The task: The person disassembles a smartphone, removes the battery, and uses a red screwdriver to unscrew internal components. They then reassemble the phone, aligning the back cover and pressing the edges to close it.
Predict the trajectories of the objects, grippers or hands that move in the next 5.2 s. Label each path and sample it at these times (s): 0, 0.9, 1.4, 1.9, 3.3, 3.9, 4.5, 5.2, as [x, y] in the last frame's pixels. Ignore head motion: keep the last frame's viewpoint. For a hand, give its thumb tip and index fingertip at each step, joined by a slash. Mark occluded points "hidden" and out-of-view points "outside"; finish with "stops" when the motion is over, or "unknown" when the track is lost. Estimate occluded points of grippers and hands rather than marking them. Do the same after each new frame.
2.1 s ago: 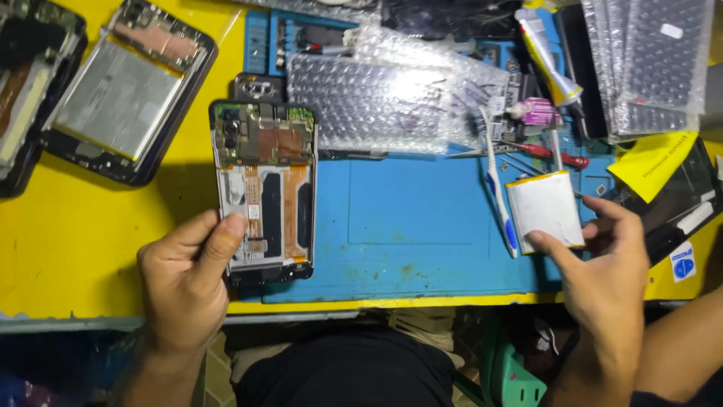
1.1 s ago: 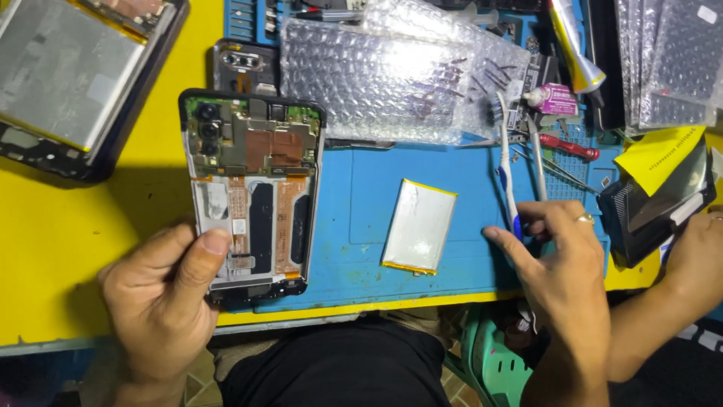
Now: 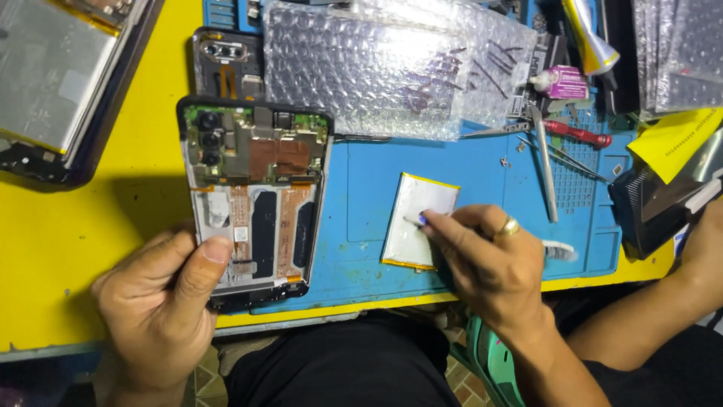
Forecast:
opened smartphone with exposed circuit board: [255, 203] [262, 201] [266, 197] [256, 203] [260, 206] [281, 196] [306, 200] [386, 218]
silver phone battery with yellow edges: [419, 222] [419, 222] [419, 222] [419, 222] [419, 222] [399, 237] [488, 225] [385, 249]
blue and white toothbrush: [494, 235] [472, 257] [478, 264] [514, 235] [510, 248] [580, 215] stops
left hand: [217, 239]/[214, 277] [223, 237]/[209, 288] [226, 231]/[213, 280] [225, 237]/[231, 247] [225, 240]/[236, 258] [237, 230]/[255, 252] [276, 246]/[294, 194] [357, 271]/[366, 227]
right hand: [428, 230]/[430, 212] [413, 259]/[412, 238] [413, 271]/[409, 252] [451, 225]/[456, 208] [452, 234]/[458, 214] [454, 246]/[371, 225] [497, 251]/[517, 217] [413, 262]/[409, 228]

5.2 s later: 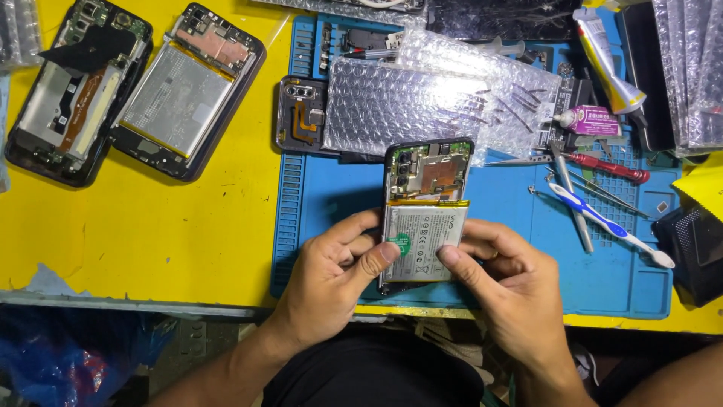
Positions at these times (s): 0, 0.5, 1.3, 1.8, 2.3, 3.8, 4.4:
opened smartphone with exposed circuit board: [425, 213] [421, 217] [458, 267] [467, 280] [469, 279] [469, 281] [470, 290]
silver phone battery with yellow edges: [423, 242] [417, 243] [441, 286] [452, 296] [453, 295] [451, 300] [451, 311]
left hand: [395, 250]/[407, 218] [397, 253]/[404, 224] [430, 291]/[432, 255] [442, 302]/[445, 265] [443, 301]/[447, 269] [446, 299]/[443, 285] [444, 289]/[457, 274]
right hand: [447, 254]/[445, 226] [461, 250]/[459, 240] [478, 281]/[465, 265] [484, 285]/[478, 277] [488, 283]/[480, 280] [482, 282]/[476, 279] [468, 298]/[467, 292]

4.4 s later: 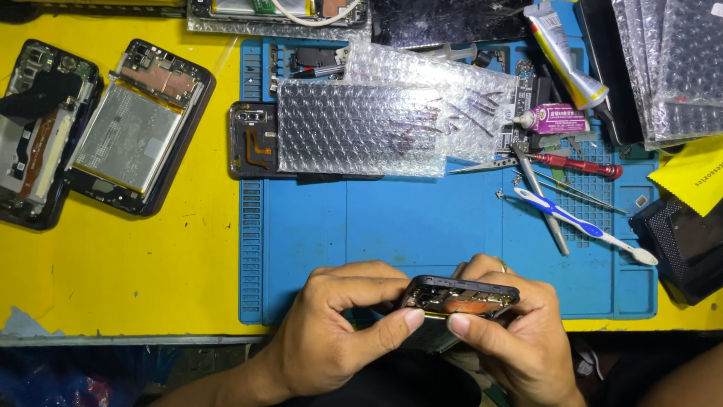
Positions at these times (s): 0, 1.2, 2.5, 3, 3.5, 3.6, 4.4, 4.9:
opened smartphone with exposed circuit board: [452, 311] [428, 308] [379, 282] [383, 274] [392, 275] [393, 277] [392, 288] [387, 280]
silver phone battery with yellow edges: [434, 333] [405, 336] [365, 290] [378, 280] [387, 280] [388, 282] [380, 293] [371, 283]
bubble wrap pouch with dark panel inside: [361, 129] [361, 129] [378, 121] [437, 83] [479, 86] stops
dark phone back cover with orange flex cable: [255, 140] [255, 140] [255, 140] [255, 140] [255, 140] [255, 140] [304, 160] [339, 189]
black motherboard cover plate with foil flap: hidden hidden hidden [342, 134] [342, 134] [342, 134] [351, 146] [375, 180]
left hand: [421, 314]/[436, 296] [397, 303]/[401, 315] [366, 271]/[388, 235] [373, 266]/[399, 239] [382, 265]/[408, 240] [384, 266]/[407, 247] [382, 279]/[394, 252] [329, 221]/[324, 210]
right hand: [453, 317]/[451, 310] [436, 306]/[432, 303] [440, 176]/[410, 118] [512, 65]/[509, 67] [478, 130]/[491, 104] [451, 155]/[461, 119] [396, 198]/[397, 189] [422, 233]/[427, 221]

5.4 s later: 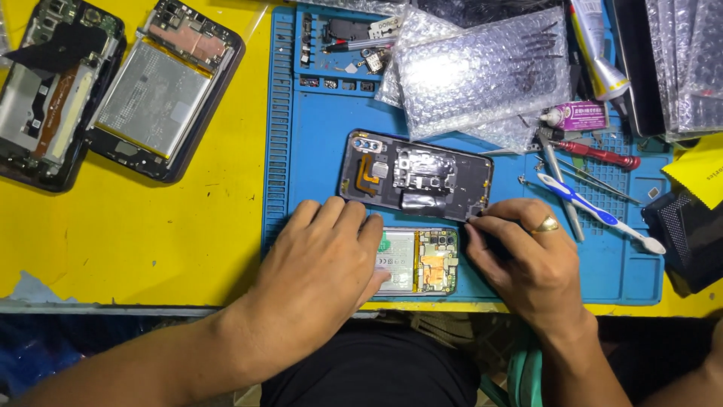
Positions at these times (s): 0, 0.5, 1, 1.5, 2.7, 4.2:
opened smartphone with exposed circuit board: [387, 262] [386, 266] [385, 266] [381, 272] [445, 271] [422, 292]
silver phone battery with yellow edges: [391, 262] [384, 265] [375, 268] [367, 277] [443, 285] [421, 313]
dark phone back cover with orange flex cable: [416, 176] [458, 184] [447, 173] [376, 151] [317, 192] [312, 209]
black motherboard cover plate with foil flap: [425, 176] [464, 185] [454, 173] [388, 155] [331, 198] [428, 250]
left hand: [387, 277]/[367, 241] [385, 283]/[381, 223] [389, 250]/[380, 246] [369, 260]/[371, 258] [337, 271]/[335, 262] [398, 235]/[400, 212]
right hand: [466, 229]/[477, 219] [500, 236]/[511, 234] [489, 228]/[498, 222] [434, 213]/[435, 198] [456, 339]/[476, 280] [448, 271]/[435, 248]

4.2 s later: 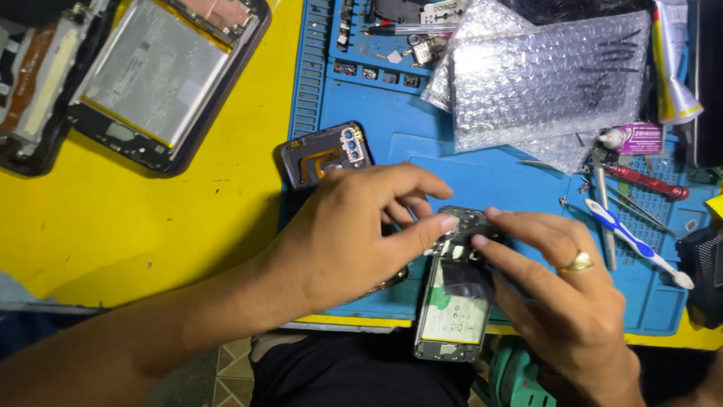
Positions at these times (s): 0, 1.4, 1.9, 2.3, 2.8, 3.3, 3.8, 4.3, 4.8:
opened smartphone with exposed circuit board: [458, 285] [453, 287] [460, 271] [460, 271] [460, 271] [460, 278] [463, 275] [465, 276] [477, 277]
silver phone battery with yellow edges: [454, 308] [447, 308] [456, 291] [456, 291] [456, 291] [455, 296] [459, 293] [461, 295] [472, 296]
black motherboard cover plate with foil flap: [465, 241] [461, 243] [472, 231] [472, 231] [472, 231] [472, 250] [475, 248] [480, 248] [483, 237]
red screwdriver: [644, 180] [644, 180] [644, 180] [636, 205] [627, 236] [635, 241] [587, 242] [570, 235] [576, 236]
left hand: [449, 225]/[450, 199] [408, 238]/[466, 218] [355, 215]/[362, 201] [353, 224]/[328, 261] [504, 230]/[482, 224] [519, 219]/[514, 217] [506, 212]/[497, 223] [510, 224]/[500, 227] [373, 247]/[372, 267]
right hand: [491, 266]/[480, 240] [536, 262]/[518, 228] unknown

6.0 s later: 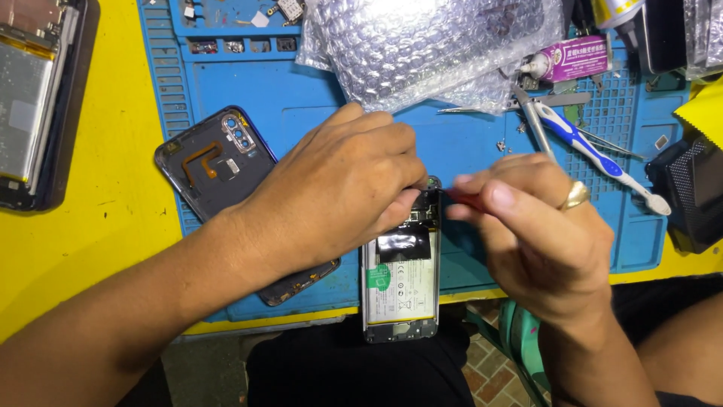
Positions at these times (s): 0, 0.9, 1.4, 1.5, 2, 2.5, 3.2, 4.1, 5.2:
opened smartphone with exposed circuit board: [402, 260] [401, 265] [398, 265] [397, 267] [397, 268] [396, 267] [392, 266] [391, 276] [393, 270]
silver phone battery with yellow edges: [401, 282] [401, 285] [398, 285] [398, 287] [398, 288] [397, 289] [393, 287] [393, 297] [394, 292]
black motherboard cover plate with foil flap: [411, 222] [409, 225] [405, 227] [405, 227] [405, 227] [404, 226] [391, 219] [393, 230] [396, 224]
red screwdriver: [469, 200] [479, 200] [486, 201] [496, 200] [505, 208] [459, 213] [452, 209] [470, 207] [445, 212]
left hand: [420, 192]/[399, 198] [419, 198]/[407, 195] [425, 197]/[416, 193] [424, 199]/[414, 195] [424, 197]/[416, 193] [402, 193]/[406, 206] [344, 215]/[362, 190] [280, 273]/[272, 307] [380, 202]/[364, 208]
right hand: [470, 197]/[491, 188] [488, 204]/[507, 183] [463, 206]/[520, 174] [466, 207]/[534, 168] [484, 215]/[577, 183] [481, 217]/[490, 208] [475, 226]/[480, 201] [469, 201]/[502, 177] [465, 222]/[465, 195]

